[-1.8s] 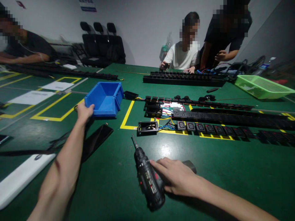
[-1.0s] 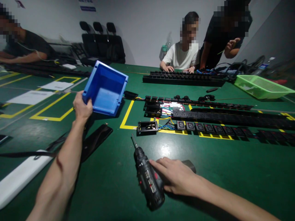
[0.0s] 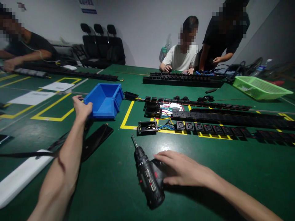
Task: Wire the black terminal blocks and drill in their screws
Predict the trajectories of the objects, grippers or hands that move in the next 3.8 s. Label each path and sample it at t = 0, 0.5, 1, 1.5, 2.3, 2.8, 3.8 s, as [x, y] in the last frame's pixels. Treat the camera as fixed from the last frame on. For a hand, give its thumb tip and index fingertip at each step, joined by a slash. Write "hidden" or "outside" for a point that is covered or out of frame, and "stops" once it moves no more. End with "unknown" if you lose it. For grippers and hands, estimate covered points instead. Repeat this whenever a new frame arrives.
left hand: [92, 103]/[81, 96] [151, 131]/[151, 120] [151, 138]/[152, 126] [140, 121]/[143, 123] [133, 114]/[133, 117] [107, 121]/[102, 121] [111, 108]/[108, 108]
right hand: [167, 178]/[155, 153] [182, 131]/[183, 121] [183, 131]/[184, 128] [169, 123]/[167, 121] [169, 123]/[169, 126] stops

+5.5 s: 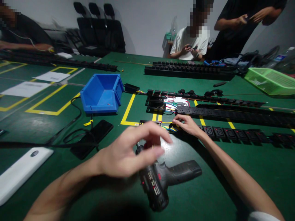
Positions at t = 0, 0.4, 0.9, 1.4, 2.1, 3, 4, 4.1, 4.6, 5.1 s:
left hand: [155, 145]/[157, 140] [135, 117]/[137, 118] [157, 131]/[155, 121] [158, 136]/[155, 124] [158, 136]/[154, 125] [158, 136]/[155, 125] [158, 136]/[156, 125] [158, 136]/[156, 125] [158, 137]/[156, 125] [156, 136]/[158, 122]
right hand: [173, 121]/[174, 124] [173, 122]/[174, 125] [173, 123]/[179, 125] [175, 129]/[181, 127] [172, 129]/[177, 129] [172, 132]/[170, 133] [170, 130]/[171, 130] [169, 130]/[171, 130] [167, 132]/[166, 125] [158, 137]/[158, 123]

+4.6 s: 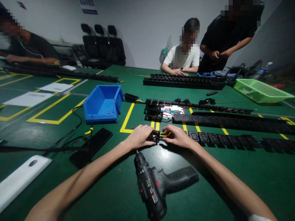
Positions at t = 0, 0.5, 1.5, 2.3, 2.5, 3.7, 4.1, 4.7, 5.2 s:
left hand: [156, 143]/[154, 132] [154, 143]/[156, 129] [134, 126]/[137, 126] [151, 133]/[156, 133] [152, 134]/[156, 134] [153, 134]/[157, 134] [153, 136]/[155, 135] stops
right hand: [165, 139]/[163, 132] [156, 144]/[155, 130] [156, 143]/[156, 130] [163, 134]/[164, 135] [163, 135]/[164, 137] stops

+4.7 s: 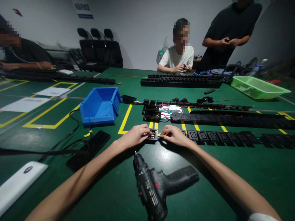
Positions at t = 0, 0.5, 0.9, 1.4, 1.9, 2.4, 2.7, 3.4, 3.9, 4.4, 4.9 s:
left hand: [149, 135]/[151, 136] [149, 135]/[152, 136] [150, 136]/[151, 137] [152, 136]/[150, 136] [153, 134]/[155, 136] [155, 141]/[155, 128] [152, 143]/[153, 129] [151, 142]/[155, 135] stops

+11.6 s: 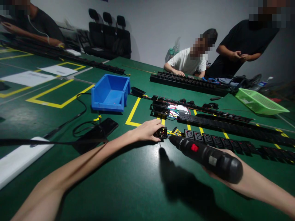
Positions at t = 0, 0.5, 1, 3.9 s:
black cordless drill: [210, 159] [208, 156] [206, 154] [203, 150]

